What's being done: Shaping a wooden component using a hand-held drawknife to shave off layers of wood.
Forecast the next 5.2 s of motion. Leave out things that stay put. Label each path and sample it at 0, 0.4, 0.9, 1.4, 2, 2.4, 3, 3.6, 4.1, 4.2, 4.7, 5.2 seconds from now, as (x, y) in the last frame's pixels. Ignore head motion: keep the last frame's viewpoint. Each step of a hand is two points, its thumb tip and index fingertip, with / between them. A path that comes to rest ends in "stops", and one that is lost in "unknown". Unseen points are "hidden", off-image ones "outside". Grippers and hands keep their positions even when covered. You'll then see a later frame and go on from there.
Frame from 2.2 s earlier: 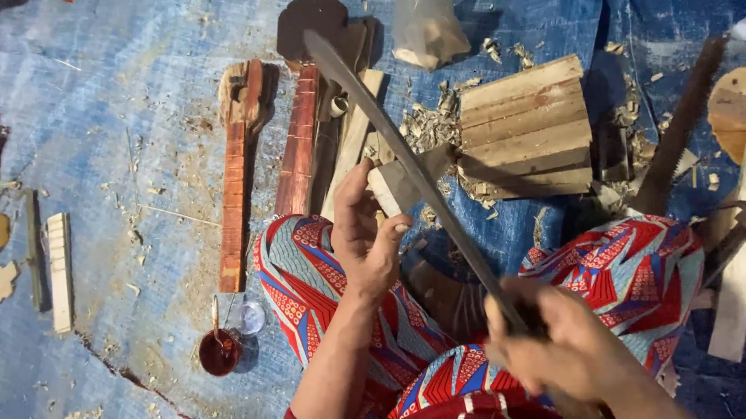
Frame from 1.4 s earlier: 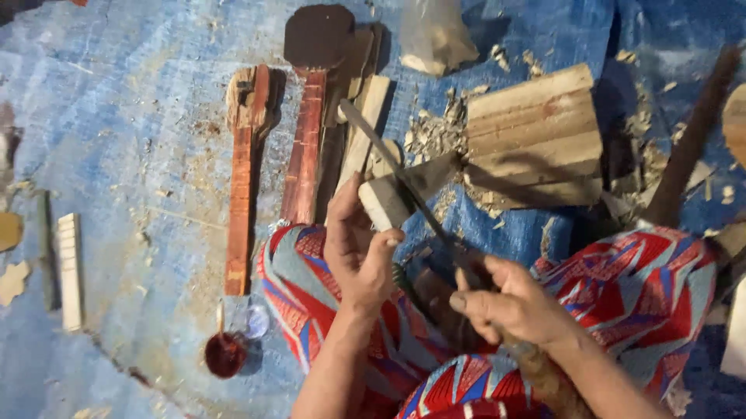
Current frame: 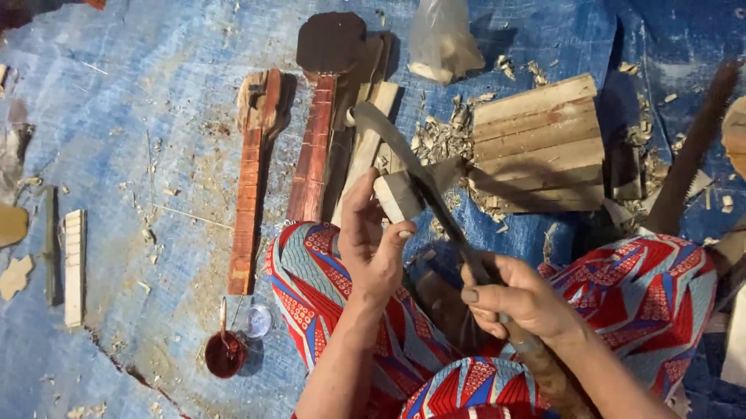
curved knife with wooden handle: (460, 244) (482, 260) (463, 252) (467, 241) (460, 242) (461, 248) (465, 247) (497, 249) (458, 241) (461, 240) (460, 246) (461, 247)
left hand: (416, 225)/(373, 175) (399, 222)/(354, 175) (411, 225)/(369, 173) (406, 220)/(364, 171) (407, 218)/(359, 170) (414, 221)/(367, 175) (416, 222)/(368, 175) (413, 220)/(364, 169) (412, 220)/(363, 172) (413, 218)/(364, 171) (416, 224)/(371, 177) (411, 224)/(368, 174)
right hand: (471, 298)/(476, 293) (479, 283)/(477, 279) (483, 332)/(483, 313) (511, 372)/(500, 336) (494, 347)/(488, 327) (463, 297)/(470, 294) (470, 297)/(478, 303) (491, 267)/(494, 273) (465, 291)/(468, 287) (465, 287)/(468, 281) (467, 295)/(469, 292) (502, 377)/(503, 349)

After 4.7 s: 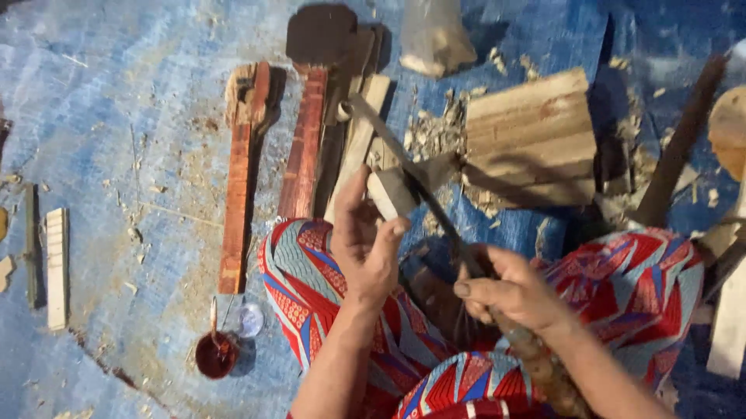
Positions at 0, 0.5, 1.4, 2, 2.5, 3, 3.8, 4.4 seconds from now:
curved knife with wooden handle: (455, 240) (455, 241) (456, 239) (459, 239) (456, 237) (458, 240) (433, 241) (453, 232)
tapered pale wooden piece: (413, 183) (408, 177) (414, 178) (414, 178) (403, 177) (416, 181) (408, 169) (411, 171)
left hand: (409, 219)/(362, 171) (404, 219)/(358, 167) (412, 214)/(362, 167) (412, 213)/(363, 166) (405, 212)/(354, 166) (409, 219)/(362, 171) (398, 208)/(347, 159) (399, 206)/(358, 158)
right hand: (462, 289)/(464, 286) (499, 373)/(500, 344) (466, 285)/(469, 280) (461, 286)/(468, 281) (488, 361)/(485, 341) (468, 293)/(475, 293) (490, 368)/(488, 345) (482, 308)/(472, 293)

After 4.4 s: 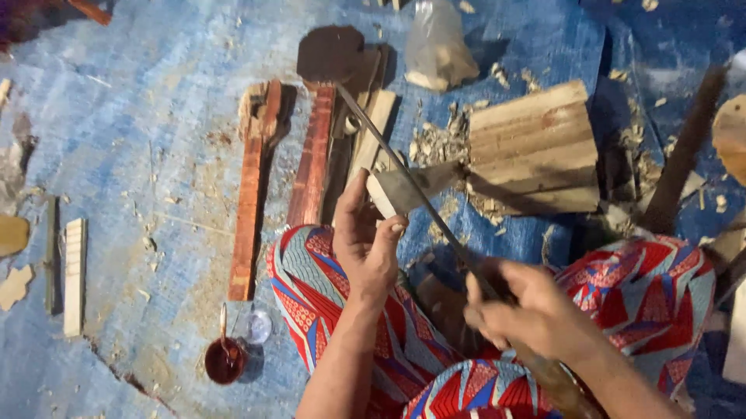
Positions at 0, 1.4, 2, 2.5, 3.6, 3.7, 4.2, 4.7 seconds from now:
right hand: (484, 318)/(475, 304) (497, 345)/(485, 319) (475, 307)/(483, 304) (467, 288)/(474, 289) (466, 291)/(472, 290) (464, 286)/(472, 284) (491, 358)/(478, 323) (474, 309)/(481, 303)

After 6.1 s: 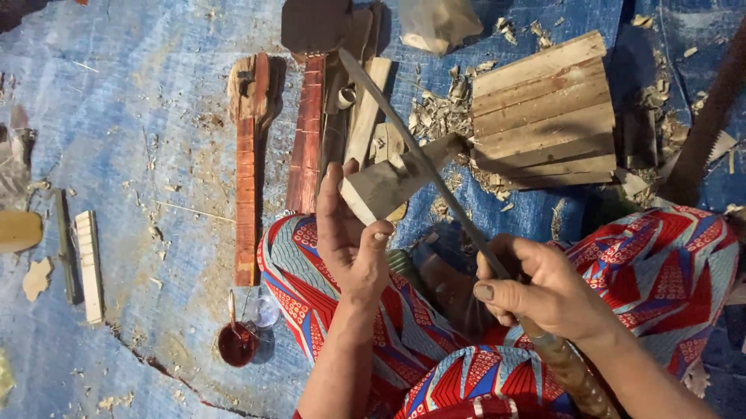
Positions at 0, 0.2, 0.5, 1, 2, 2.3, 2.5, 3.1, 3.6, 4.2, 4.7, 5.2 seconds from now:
curved knife with wooden handle: (474, 235) (452, 237) (456, 236) (456, 241) (495, 212) (561, 197) (556, 213) (535, 222) (421, 252) (435, 250) (442, 245) (434, 246)
tapered pale wooden piece: (401, 177) (399, 175) (400, 179) (401, 177) (358, 181) (354, 176) (345, 183) (350, 201) (372, 182) (373, 185) (370, 182) (370, 189)
left hand: (386, 225)/(335, 170) (389, 221)/(337, 167) (398, 222)/(339, 170) (406, 226)/(356, 170) (341, 210)/(299, 173) (333, 183)/(315, 166) (341, 192)/(317, 167) (342, 208)/(301, 176) (335, 220)/(320, 175) (360, 225)/(320, 182) (371, 225)/(320, 179) (378, 232)/(326, 179)
right hand: (484, 295)/(484, 283) (492, 326)/(484, 305) (461, 275)/(475, 289) (485, 315)/(477, 300) (522, 330)/(514, 295) (551, 224)/(577, 216) (545, 233)/(569, 229) (527, 237)/(531, 234) (449, 319)/(448, 312) (455, 287)/(447, 284) (458, 289)/(457, 284) (464, 299)/(449, 291)

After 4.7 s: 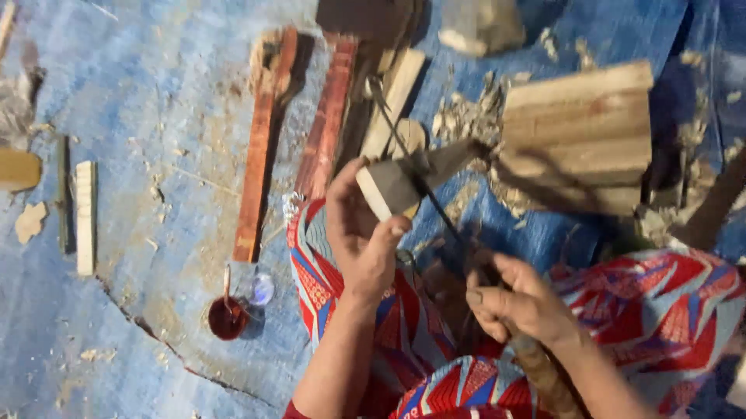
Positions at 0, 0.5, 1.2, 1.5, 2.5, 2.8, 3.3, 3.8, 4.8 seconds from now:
left hand: (412, 220)/(363, 164) (420, 229)/(373, 165) (413, 224)/(365, 165) (415, 221)/(370, 167) (412, 217)/(365, 159) (415, 216)/(369, 161) (406, 214)/(363, 159) (411, 210)/(363, 155) (399, 204)/(352, 150)
right hand: (478, 297)/(475, 291) (486, 309)/(470, 298) (480, 305)/(476, 290) (484, 295)/(473, 288) (497, 352)/(500, 337) (490, 290)/(475, 281) (476, 295)/(472, 281) (505, 362)/(494, 337) (476, 275)/(469, 271)

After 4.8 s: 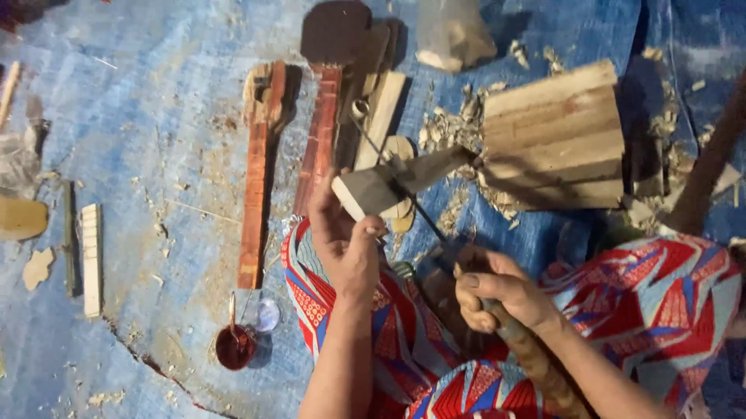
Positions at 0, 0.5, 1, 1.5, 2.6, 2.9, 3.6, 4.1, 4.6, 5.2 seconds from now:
curved knife with wooden handle: (455, 256) (451, 257) (412, 250) (482, 249) (469, 258) (454, 263) (430, 262) (454, 261) (452, 261) (465, 279)
tapered pale wooden piece: (399, 180) (399, 182) (400, 169) (396, 173) (410, 165) (411, 166) (405, 160) (411, 162) (404, 164) (402, 170)
left hand: (378, 218)/(329, 172) (378, 220)/(328, 176) (368, 213)/(330, 168) (349, 210)/(317, 170) (335, 174)/(293, 125) (345, 178)/(300, 125) (343, 180)/(284, 125) (360, 184)/(300, 128) (334, 185)/(284, 132) (348, 190)/(295, 136)
right hand: (465, 278)/(459, 275) (463, 283)/(460, 278) (503, 362)/(487, 338) (486, 255)/(475, 252) (460, 277)/(459, 278) (455, 299)/(452, 290) (452, 315)/(448, 302) (466, 313)/(463, 302) (456, 301)/(453, 288) (450, 299)/(451, 291)

